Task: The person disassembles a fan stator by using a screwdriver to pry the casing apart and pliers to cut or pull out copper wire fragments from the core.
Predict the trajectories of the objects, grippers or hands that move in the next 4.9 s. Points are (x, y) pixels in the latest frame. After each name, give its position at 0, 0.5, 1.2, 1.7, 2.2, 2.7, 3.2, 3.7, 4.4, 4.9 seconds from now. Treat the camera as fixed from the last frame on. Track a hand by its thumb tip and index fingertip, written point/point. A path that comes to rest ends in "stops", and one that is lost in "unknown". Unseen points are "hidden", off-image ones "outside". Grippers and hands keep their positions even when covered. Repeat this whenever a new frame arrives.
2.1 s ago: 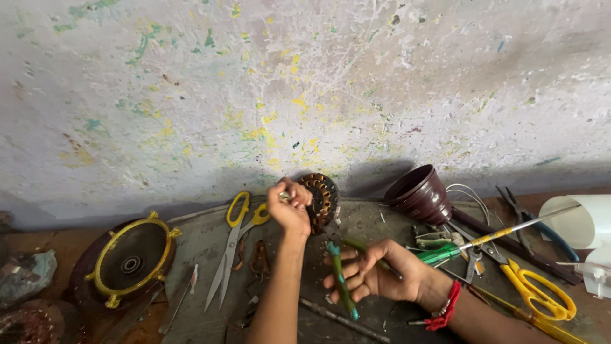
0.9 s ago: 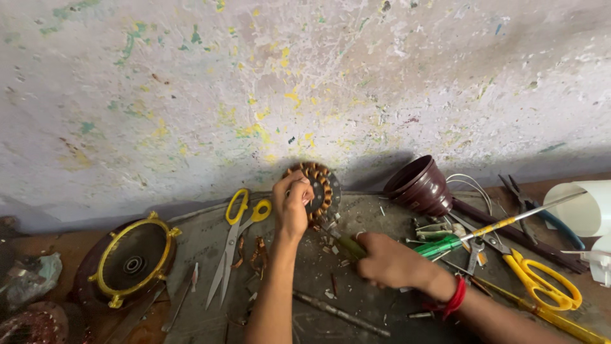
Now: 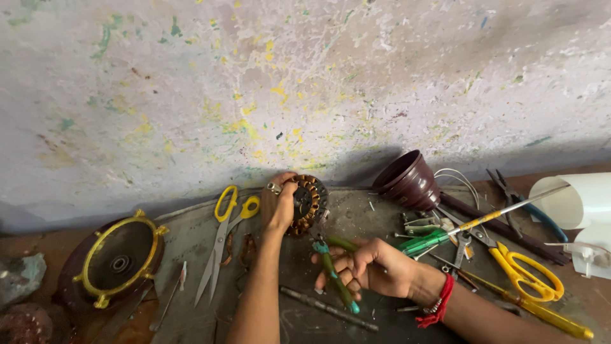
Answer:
round fan stator with copper windings: (305, 204) (294, 200) (302, 198) (289, 188) (295, 199) (293, 200) (293, 200) (287, 203) (291, 198) (295, 206)
green-handled cutting pliers: (332, 260) (326, 261) (338, 252) (333, 233) (331, 257) (320, 267) (317, 257) (330, 253) (334, 230) (319, 228)
left hand: (291, 185)/(292, 177) (274, 189)/(279, 173) (280, 189)/(284, 172) (267, 184)/(264, 170) (276, 188)/(275, 173) (275, 191)/(276, 173) (274, 191)/(275, 175) (274, 198)/(285, 170) (273, 189)/(277, 169) (287, 189)/(281, 177)
right hand: (358, 266)/(314, 259) (356, 270)/(312, 258) (352, 282)/(340, 253) (350, 256)/(338, 227) (346, 274)/(331, 267) (349, 284)/(306, 256) (341, 274)/(305, 250) (332, 264)/(321, 258) (343, 249)/(345, 246) (335, 245)/(333, 229)

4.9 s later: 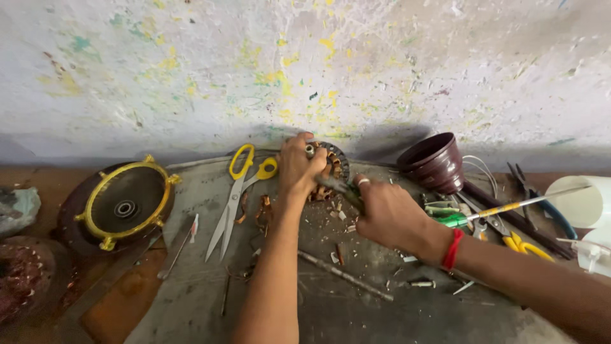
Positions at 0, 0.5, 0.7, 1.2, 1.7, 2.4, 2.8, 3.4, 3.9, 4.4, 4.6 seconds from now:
round fan stator with copper windings: (323, 170) (339, 167) stops
green-handled cutting pliers: (350, 195) (382, 177) (378, 180) (375, 182) (371, 183) (370, 189) (370, 188) (379, 183) (378, 207) (389, 196) (382, 194)
small copper wire fragment: hidden (371, 140) (367, 144) (365, 151) (325, 131) hidden hidden hidden hidden hidden hidden
left hand: (317, 152)/(310, 139) (346, 149)/(343, 130) (363, 150)/(358, 130) (370, 157)/(365, 147) (312, 132)/(310, 128) (273, 137)/(259, 159) (282, 135)/(295, 105) (333, 148)/(307, 140) (327, 147)/(307, 140) stops
right hand: (366, 214)/(363, 198) (380, 205)/(363, 172) (379, 208)/(361, 186) (376, 207)/(371, 188) (376, 208)/(362, 186) (377, 211)/(359, 188) (376, 209)/(361, 184) (384, 202)/(370, 182) (388, 211)/(370, 198) (389, 197)/(383, 189) (390, 201)/(376, 189)

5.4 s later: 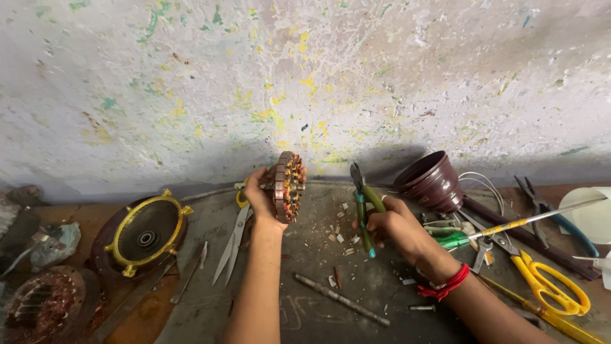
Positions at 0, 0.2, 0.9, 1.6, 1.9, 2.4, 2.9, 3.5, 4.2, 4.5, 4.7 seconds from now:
round fan stator with copper windings: (288, 187) (294, 189) (302, 189) (347, 184) (345, 193) (337, 208) (317, 187) (281, 179) (284, 182) (288, 182) (290, 183)
green-handled cutting pliers: (366, 203) (365, 203) (362, 208) (387, 192) (362, 208) (375, 211) (376, 204) (326, 247) stops
left hand: (263, 168)/(290, 160) (272, 169)/(303, 160) (279, 171)/(309, 160) (355, 199)/(336, 149) (302, 171)/(287, 154) (326, 188)/(320, 182) (302, 183)/(288, 156) (262, 181)/(268, 160) (262, 186)/(271, 160) (266, 186)/(276, 162) (273, 184)/(279, 162)
right hand: (372, 222)/(361, 213) (371, 224)/(360, 212) (364, 226)/(358, 213) (359, 215)/(380, 183) (355, 222)/(360, 189) (366, 223)/(368, 200) (372, 226)/(363, 201) (356, 263)/(312, 248) (355, 263)/(310, 249) (351, 258)/(311, 246) (349, 248)/(307, 242)

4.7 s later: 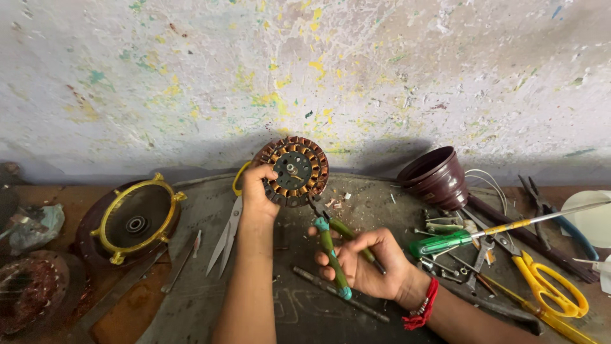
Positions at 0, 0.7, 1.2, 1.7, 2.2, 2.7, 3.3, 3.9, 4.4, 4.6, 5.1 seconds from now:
round fan stator with copper windings: (292, 171) (304, 173) (304, 174) (306, 175) (300, 173) (307, 180) (296, 179) (299, 176) (303, 180) stops
green-handled cutting pliers: (331, 238) (336, 244) (334, 240) (333, 245) (346, 245) (347, 245) (328, 250) (339, 247) stops
left hand: (274, 171)/(280, 149) (294, 169)/(285, 141) (293, 171)/(287, 141) (297, 171)/(291, 142) (288, 171)/(284, 143) (297, 178)/(294, 146) (284, 177)/(282, 145) (286, 173)/(284, 143) (292, 176)/(290, 146) stops
right hand: (354, 241)/(310, 233) (337, 270)/(329, 258) (349, 251)/(317, 238) (345, 269)/(320, 251) (371, 264)/(332, 247) (362, 259)/(334, 247) (351, 260)/(312, 249) (361, 262)/(324, 247) (351, 261)/(327, 246) (360, 265)/(330, 245) (356, 261)/(332, 246)

